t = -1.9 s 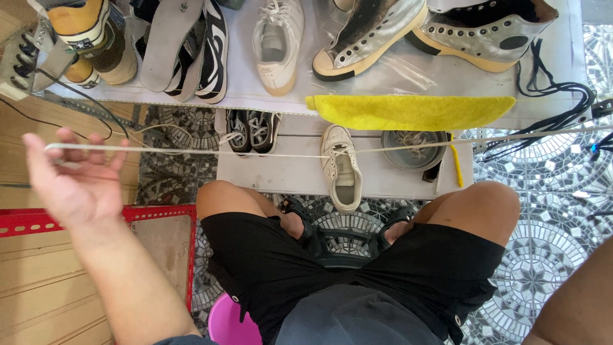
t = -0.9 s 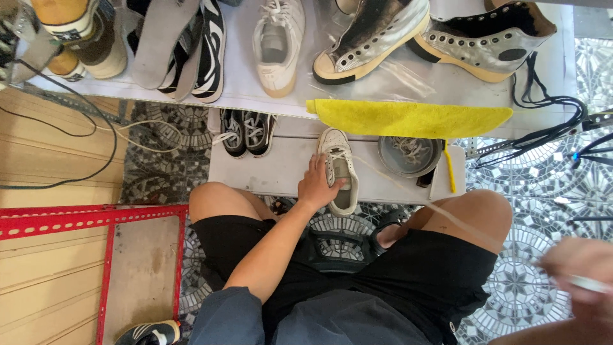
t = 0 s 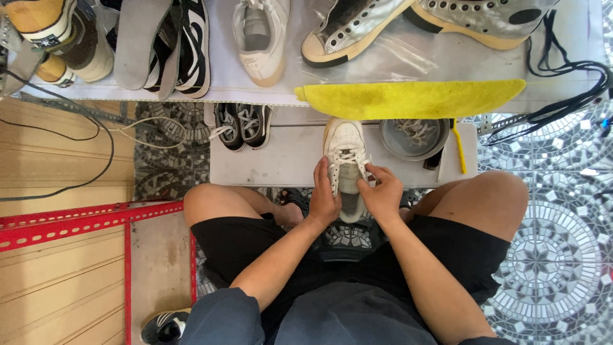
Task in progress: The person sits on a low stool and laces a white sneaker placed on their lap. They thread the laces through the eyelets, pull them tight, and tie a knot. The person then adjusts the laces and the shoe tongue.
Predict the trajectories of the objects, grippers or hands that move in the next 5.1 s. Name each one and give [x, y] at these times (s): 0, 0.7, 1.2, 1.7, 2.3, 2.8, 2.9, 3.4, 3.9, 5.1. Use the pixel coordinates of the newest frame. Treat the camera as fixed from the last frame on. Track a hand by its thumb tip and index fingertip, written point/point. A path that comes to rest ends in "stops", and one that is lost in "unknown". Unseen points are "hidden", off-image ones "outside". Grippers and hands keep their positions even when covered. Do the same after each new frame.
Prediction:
left hand: [334, 187]/[324, 156] [333, 185]/[331, 156] [334, 186]/[335, 157] [335, 185]/[336, 158] [335, 186]/[336, 157] [333, 186]/[336, 158] [333, 186]/[336, 157] [334, 186]/[337, 158] [333, 187]/[337, 160] [334, 186]/[332, 165]

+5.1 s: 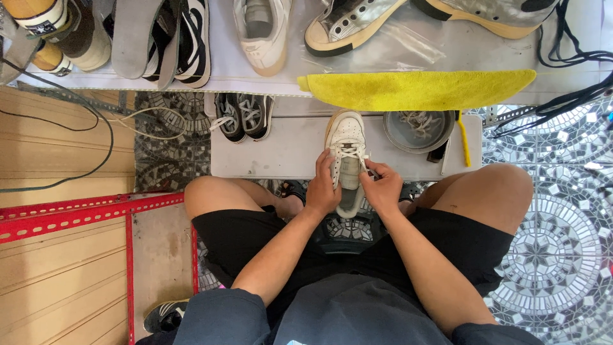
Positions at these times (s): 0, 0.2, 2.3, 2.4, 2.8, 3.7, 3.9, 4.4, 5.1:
white shoelace: [349, 152] [348, 152] [349, 150] [349, 150] [349, 150] [340, 153] [341, 154] [339, 155] [333, 155]
right hand: [365, 172]/[366, 159] [365, 171]/[366, 159] [358, 171]/[366, 162] [358, 170]/[366, 162] [380, 158]/[384, 150] [343, 151]/[346, 149] [341, 157]/[344, 156] [343, 160]/[342, 160] [333, 162]/[331, 165]

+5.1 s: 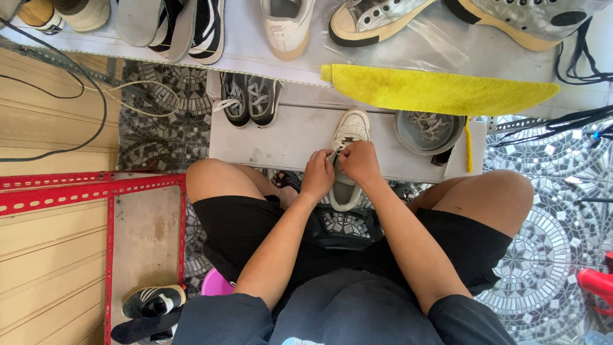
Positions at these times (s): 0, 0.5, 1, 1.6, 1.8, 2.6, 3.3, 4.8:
left hand: [326, 159]/[331, 150] [329, 159]/[335, 151] [335, 159]/[338, 151] [341, 152]/[341, 151] [342, 150]/[340, 152] [342, 150]/[340, 152] [343, 151]/[340, 153] [342, 157]/[336, 158]
right hand: [342, 156]/[339, 159] [346, 155]/[344, 157] [346, 154]/[346, 154] [349, 154]/[346, 153] [351, 153]/[349, 152] [348, 155]/[349, 155] stops

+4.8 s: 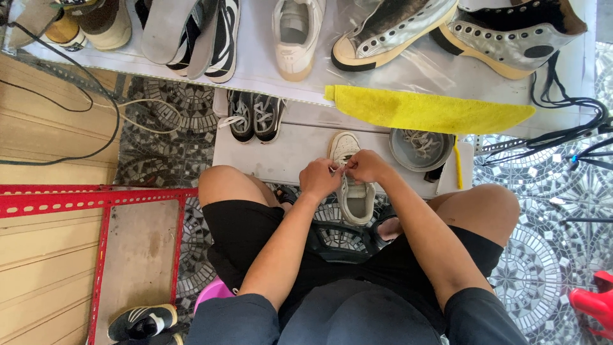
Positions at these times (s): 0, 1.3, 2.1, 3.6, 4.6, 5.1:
white shoelace: [345, 167] [345, 165] [344, 161] [356, 161] [367, 157] [368, 154]
left hand: [342, 170]/[336, 172] [337, 170]/[335, 175] [336, 164]/[334, 167] [339, 166]/[337, 167] [330, 162]/[333, 166] [332, 165]/[332, 167]
right hand: [347, 172]/[347, 173] [345, 171]/[350, 171] [344, 167]/[347, 169] [365, 159]/[370, 160] [400, 137]/[401, 142] [406, 125]/[405, 131]

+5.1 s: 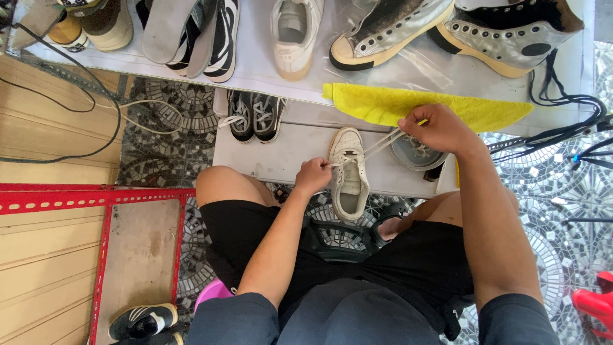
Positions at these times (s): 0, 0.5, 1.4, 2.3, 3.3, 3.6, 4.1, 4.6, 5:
white low-top sneaker: [349, 173] [349, 173] [349, 174] [349, 173] [351, 171] [350, 172] [347, 168] [359, 165] [359, 166]
right hand: [403, 125]/[402, 130] [396, 132]/[399, 128] [398, 131]/[397, 126] [384, 136]/[382, 133] [382, 134]/[379, 132] [389, 132]/[386, 131] [397, 136]/[400, 133] [389, 131]/[392, 130] [388, 132]/[387, 139]

